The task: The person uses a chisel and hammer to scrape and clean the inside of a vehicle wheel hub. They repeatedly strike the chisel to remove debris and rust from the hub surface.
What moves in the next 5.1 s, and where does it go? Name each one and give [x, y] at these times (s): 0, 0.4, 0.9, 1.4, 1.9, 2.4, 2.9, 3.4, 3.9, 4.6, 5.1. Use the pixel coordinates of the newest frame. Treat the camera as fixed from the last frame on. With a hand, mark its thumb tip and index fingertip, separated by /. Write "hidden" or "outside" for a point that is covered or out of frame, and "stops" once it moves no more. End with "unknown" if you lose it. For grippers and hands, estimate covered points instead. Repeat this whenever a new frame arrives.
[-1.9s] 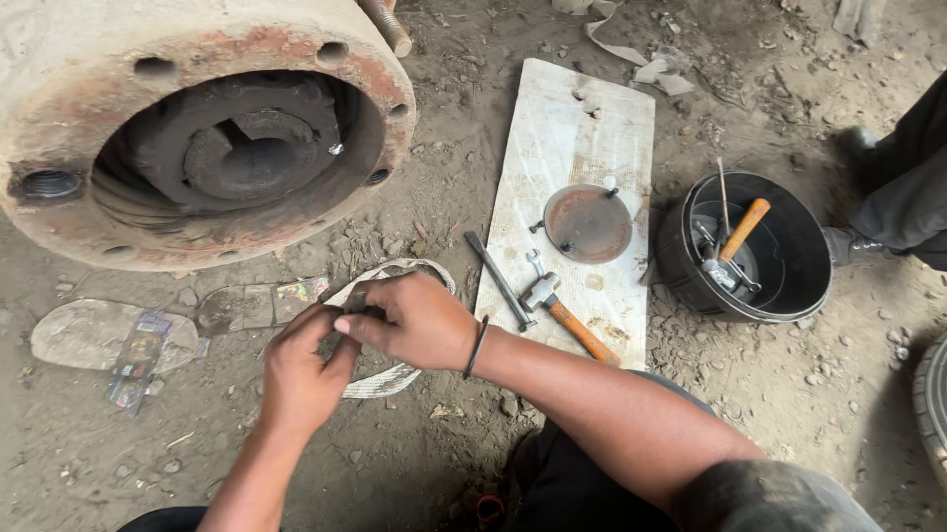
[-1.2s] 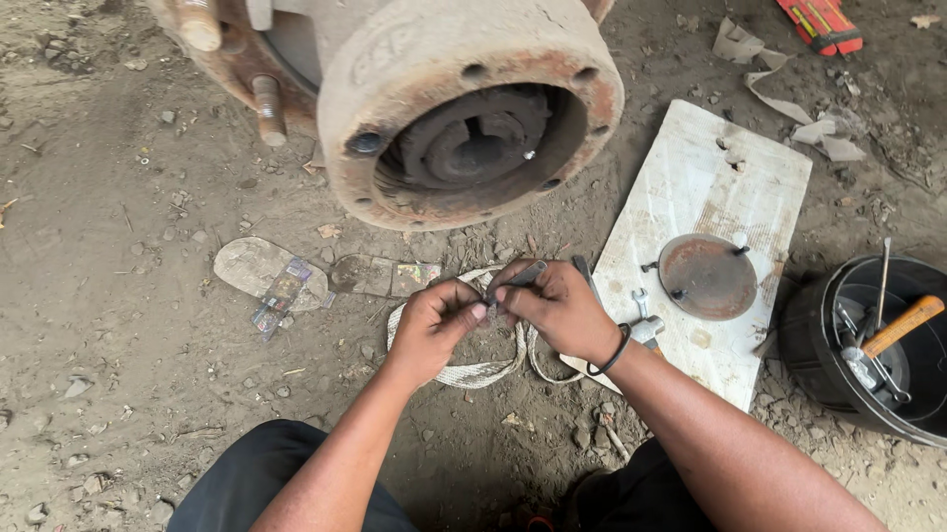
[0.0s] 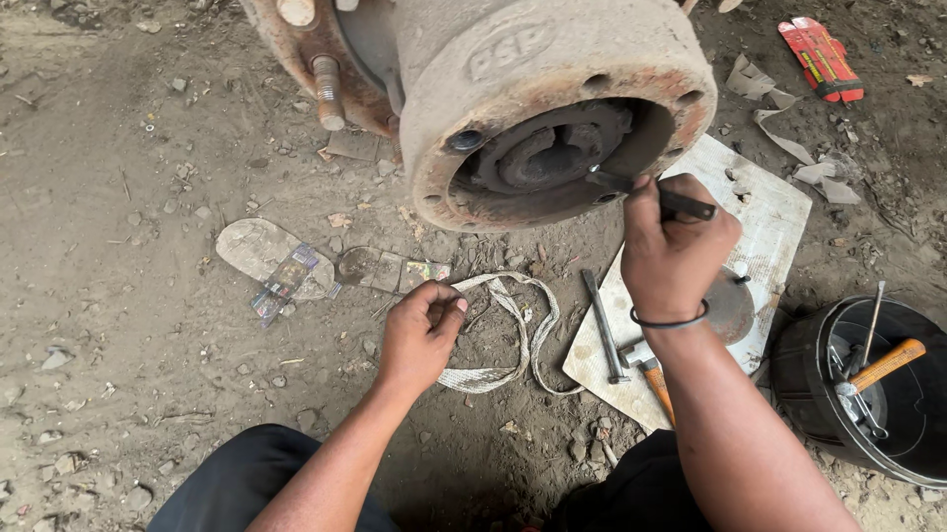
flat metal scraper blade with dark handle: [651, 194] [597, 201] [615, 202] [580, 214] [558, 220] [488, 226] [482, 223] [511, 201] [700, 162] stops
left hand: [463, 304]/[459, 308] [464, 309]/[460, 308] [466, 310]/[464, 310] [466, 312]/[462, 311] [465, 313]/[463, 312] [461, 314]/[459, 313] [461, 315]/[457, 315] [457, 322]/[454, 322] [470, 316]/[466, 317] [496, 313]/[493, 310] [499, 310]/[497, 308]
right hand: [640, 179]/[637, 212] [596, 190]/[592, 216] [611, 187]/[600, 200] [587, 193]/[565, 213] [568, 204]/[548, 224] [497, 261]/[499, 220] [490, 250]/[487, 224] [512, 208]/[488, 184] [742, 157]/[697, 143] [697, 168]/[697, 134] [705, 199]/[708, 176]

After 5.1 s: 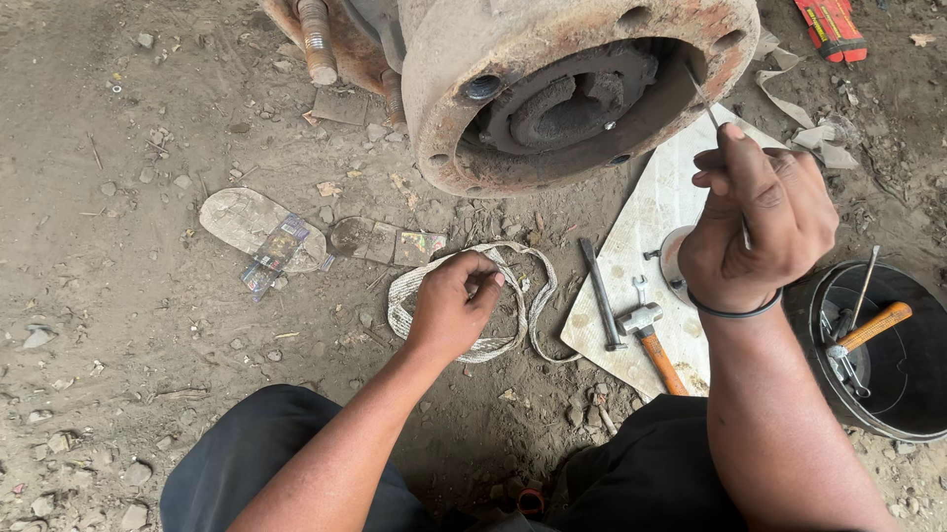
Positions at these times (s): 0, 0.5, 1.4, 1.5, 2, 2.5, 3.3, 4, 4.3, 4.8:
flat metal scraper blade with dark handle: [716, 126] [713, 133] [684, 202] [625, 187] [707, 176] [697, 131] [652, 170] [642, 201] [643, 189] [593, 200]
left hand: [498, 280]/[495, 278] [503, 280]/[499, 278] [497, 271]/[470, 208] [494, 276]/[477, 211] [504, 278]/[491, 224] [505, 282]/[493, 236] [505, 283]/[489, 255] [506, 282]/[489, 254] [506, 282]/[491, 252] [495, 286]/[478, 264]
right hand: [717, 162]/[722, 136] [721, 165]/[718, 137] [668, 180]/[667, 170] [642, 188]/[642, 178] [688, 171]/[682, 175] [698, 160]/[696, 138] [662, 183]/[649, 170] [629, 195]/[640, 209] [634, 199]/[636, 209] [601, 203]/[600, 225]

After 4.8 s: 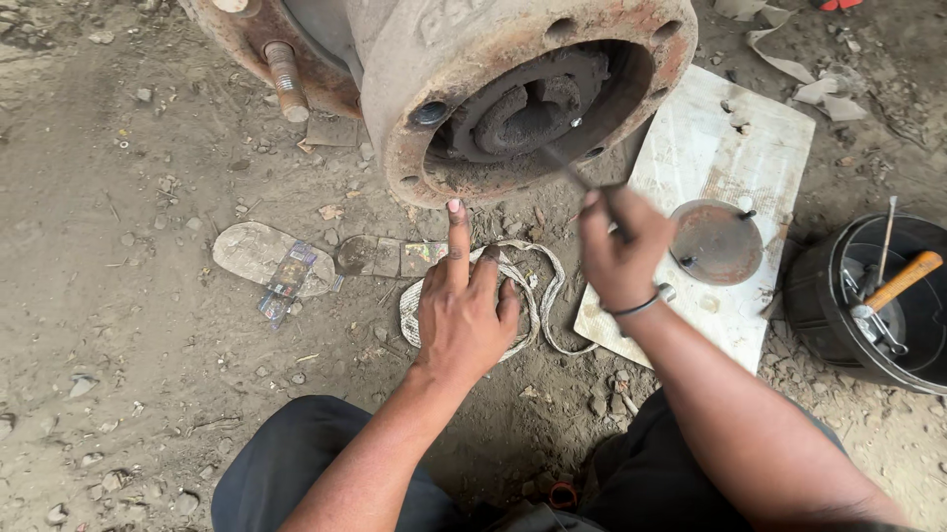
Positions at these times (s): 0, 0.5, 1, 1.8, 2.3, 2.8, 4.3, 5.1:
flat metal scraper blade with dark handle: [586, 189] [588, 206] [578, 192] [575, 193] [586, 194] [512, 240] [559, 220] [569, 204]
left hand: [502, 286]/[482, 266] [496, 288]/[478, 260] [496, 291]/[482, 263] [532, 270]/[515, 267] [540, 276]/[522, 253] [488, 289]/[480, 263] [476, 285]/[469, 270] [477, 283]/[472, 266]
right hand: [595, 191]/[597, 213] [585, 200]/[589, 221] [580, 202]/[578, 221] [598, 198]/[589, 217] [597, 206]/[590, 219] [501, 251]/[507, 244] [561, 235]/[569, 253] [579, 209]/[565, 225]

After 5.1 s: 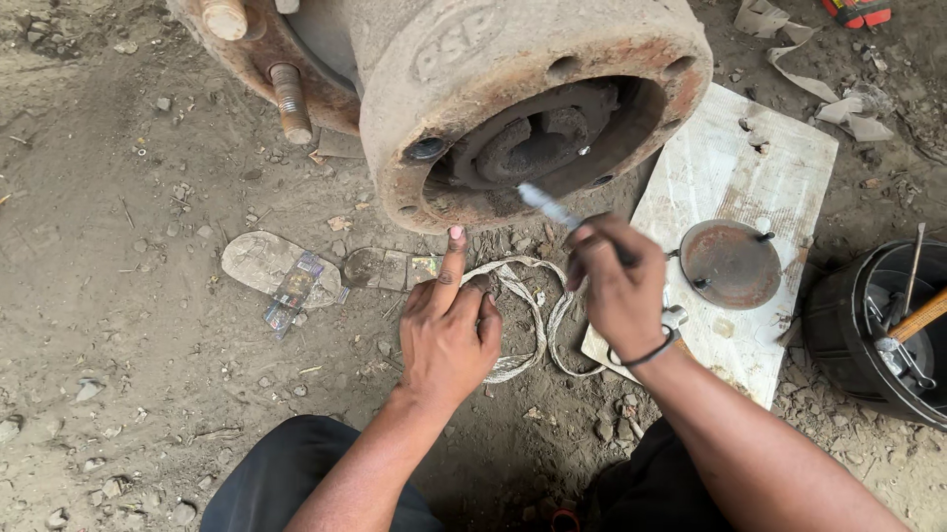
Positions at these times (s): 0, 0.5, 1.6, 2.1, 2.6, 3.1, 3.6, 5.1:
flat metal scraper blade with dark handle: [577, 225] [583, 224] [549, 241] [558, 239] [543, 229] [513, 254] [570, 241] [628, 226]
left hand: [482, 300]/[477, 283] [480, 300]/[476, 281] [481, 306]/[473, 290] [473, 308]/[465, 290] [453, 310]/[446, 290] [457, 311]/[451, 295] [472, 311]/[468, 287] [484, 304]/[474, 291]
right hand: [588, 230]/[573, 245] [592, 235]/[578, 250] [556, 253]/[553, 227] [558, 254]/[551, 231] [543, 255]/[540, 230] [520, 278]/[511, 249] [569, 250]/[562, 235] [637, 241]/[620, 229]

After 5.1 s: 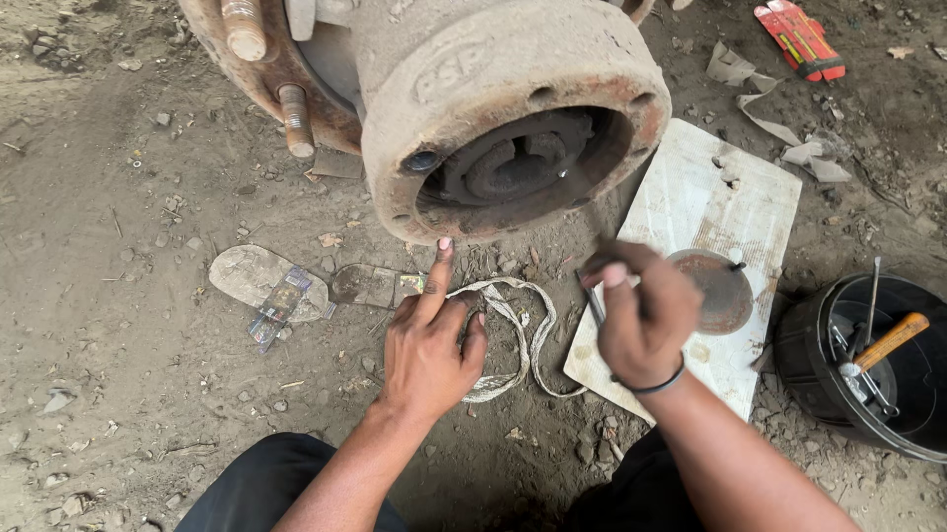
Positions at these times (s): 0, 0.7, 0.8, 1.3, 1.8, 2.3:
flat metal scraper blade with dark handle: [607, 248] [596, 215] [591, 219] [624, 220] [592, 219] [544, 194]
left hand: [469, 321]/[460, 309] [490, 317]/[485, 287] [486, 316]/[483, 286] [432, 293]/[428, 250] outside outside/[579, 5]
right hand: [614, 262]/[600, 251] [602, 228]/[574, 229] [593, 235]/[567, 237] [647, 234]/[611, 238] [598, 194]/[588, 204] [561, 206]/[534, 217]

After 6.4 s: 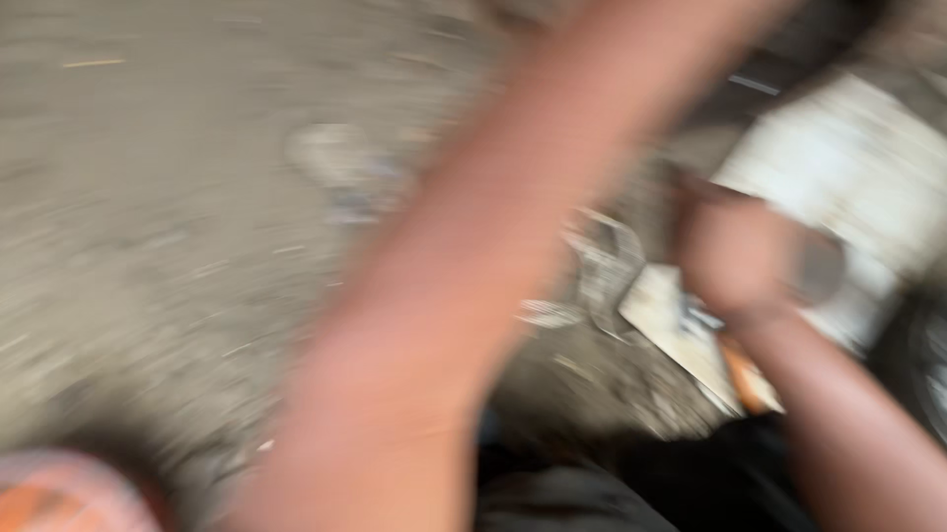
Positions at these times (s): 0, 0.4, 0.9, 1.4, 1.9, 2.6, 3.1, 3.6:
flat metal scraper blade with dark handle: hidden hidden hidden hidden [589, 153] [657, 184] [634, 171] [688, 160]

